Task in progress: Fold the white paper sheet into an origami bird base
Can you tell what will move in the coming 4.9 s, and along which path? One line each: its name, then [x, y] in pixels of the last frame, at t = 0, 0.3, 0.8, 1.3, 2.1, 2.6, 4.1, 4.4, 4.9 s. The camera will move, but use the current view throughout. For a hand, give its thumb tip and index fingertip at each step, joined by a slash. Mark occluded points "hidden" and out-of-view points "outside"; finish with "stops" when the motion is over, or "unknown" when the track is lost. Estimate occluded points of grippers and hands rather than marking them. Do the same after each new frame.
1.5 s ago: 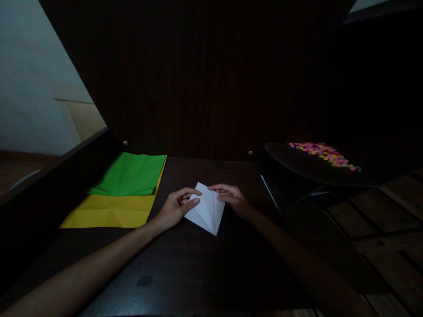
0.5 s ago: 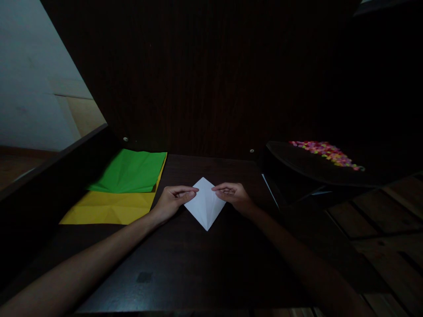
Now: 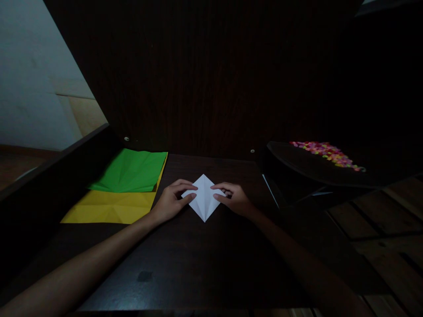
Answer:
white folded paper: [204, 197] [204, 200] [205, 201] [205, 200] [205, 200] [205, 200] [204, 211] [204, 209] [204, 207]
left hand: [196, 195]/[198, 190] [195, 199]/[200, 188] [201, 222]/[199, 180] [197, 207]/[200, 182] [196, 210]/[199, 185] [197, 208]/[200, 187] [192, 200]/[198, 187] stops
right hand: [214, 195]/[210, 189] [214, 199]/[207, 185] [212, 215]/[208, 184] [214, 212]/[209, 186] [214, 207]/[208, 192] [216, 199]/[208, 191] [217, 200]/[207, 197] [216, 198]/[211, 197] [215, 197]/[214, 198]

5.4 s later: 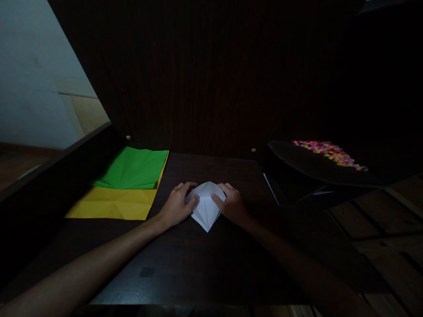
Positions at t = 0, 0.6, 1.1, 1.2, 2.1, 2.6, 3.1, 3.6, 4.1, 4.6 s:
white folded paper: [207, 206] [210, 210] [213, 211] [214, 211] [216, 211] [217, 209] [214, 207] [212, 205] [209, 203] [205, 206]
left hand: [197, 195]/[198, 187] [200, 211]/[205, 185] [204, 222]/[208, 188] [204, 223]/[209, 188] [201, 223]/[208, 189] [203, 216]/[209, 188] [205, 212]/[203, 180] [203, 210]/[197, 174] [199, 204]/[196, 174] [197, 200]/[193, 173]
right hand: [213, 194]/[212, 193] [214, 197]/[214, 192] [217, 202]/[214, 194] [217, 202]/[214, 194] [214, 201]/[214, 191] [211, 201]/[213, 190] [211, 202]/[213, 184] [209, 207]/[212, 181] [208, 212]/[213, 175] [203, 215]/[210, 179]

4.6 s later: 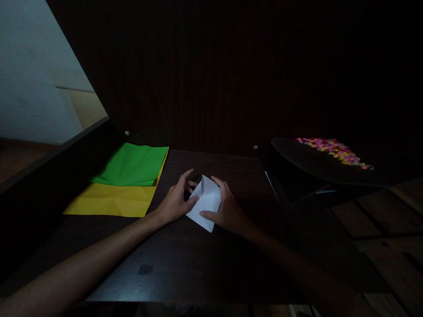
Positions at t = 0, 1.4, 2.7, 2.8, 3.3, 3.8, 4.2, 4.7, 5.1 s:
white folded paper: [205, 203] [203, 221] [205, 225] [206, 225] [207, 229] stops
left hand: [197, 198]/[193, 170] [199, 205]/[207, 204] [206, 209]/[208, 209] [207, 209]/[206, 211] [209, 212]/[201, 217] stops
right hand: [203, 213]/[211, 177] [204, 210]/[202, 207] [208, 203]/[205, 206] [208, 203]/[205, 205] [210, 201]/[207, 205] [210, 201]/[208, 205] [209, 203]/[207, 203] [209, 203]/[208, 204] [209, 203]/[207, 207]

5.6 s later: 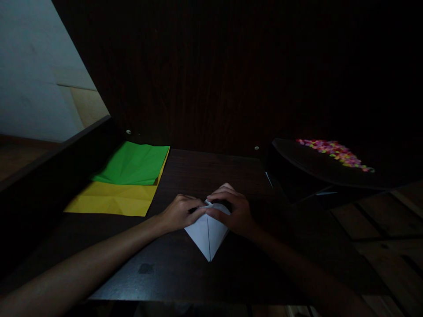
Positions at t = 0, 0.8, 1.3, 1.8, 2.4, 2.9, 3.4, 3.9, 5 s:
white folded paper: [208, 229] [210, 229] [210, 229] [208, 226] [210, 222] [211, 217] stops
left hand: [209, 210]/[204, 215] [208, 210]/[210, 207] [207, 208]/[207, 211] [206, 207]/[209, 205] [205, 209]/[210, 192] [205, 209]/[211, 198] [205, 209]/[211, 197] [205, 211]/[215, 194] [203, 208]/[213, 192]
right hand: [208, 209]/[207, 203] [211, 202]/[209, 208] [211, 204]/[207, 209] [212, 201]/[209, 208] [214, 194]/[212, 196] [215, 193]/[217, 183] [218, 190]/[218, 182] [217, 190]/[218, 188] [222, 188]/[218, 193]

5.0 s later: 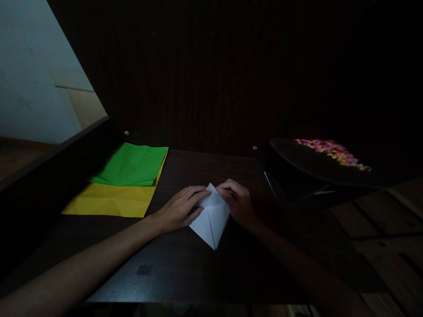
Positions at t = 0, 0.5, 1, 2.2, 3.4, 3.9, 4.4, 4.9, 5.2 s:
white folded paper: [211, 217] [207, 213] [207, 216] [204, 205] stops
left hand: [202, 208]/[212, 192] [197, 206]/[213, 200] [205, 217]/[212, 207] [204, 213]/[204, 194] [199, 207]/[202, 197] [195, 225]/[208, 193] [193, 227]/[209, 193] [199, 221]/[208, 194] [198, 226]/[209, 194]
right hand: [220, 189]/[216, 193] [217, 190]/[216, 191] [214, 192]/[217, 199] [217, 198]/[212, 194] [210, 201]/[212, 198] [210, 200]/[212, 197] [208, 202]/[210, 198] stops

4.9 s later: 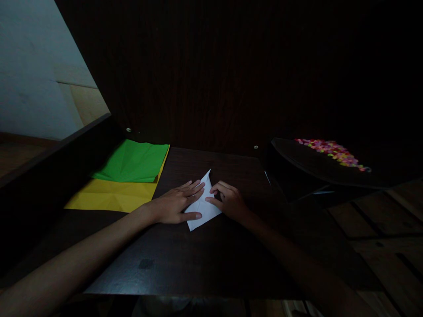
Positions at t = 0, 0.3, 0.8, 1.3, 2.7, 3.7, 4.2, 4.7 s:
white folded paper: [202, 203] [202, 203] [204, 198] [204, 193] [205, 193] [202, 185] [200, 184] [198, 184]
left hand: [200, 217]/[209, 191] [199, 223]/[209, 192] [204, 218]/[206, 186] [202, 207]/[204, 191] [196, 210]/[213, 197] [197, 198]/[198, 187] [198, 194]/[196, 186] [199, 192]/[194, 184]
right hand: [207, 199]/[211, 196] [207, 199]/[211, 195] [209, 192]/[211, 190] [208, 193]/[210, 189] [223, 187]/[217, 178] [218, 197]/[220, 198] [217, 201]/[222, 199] [215, 202]/[221, 201]

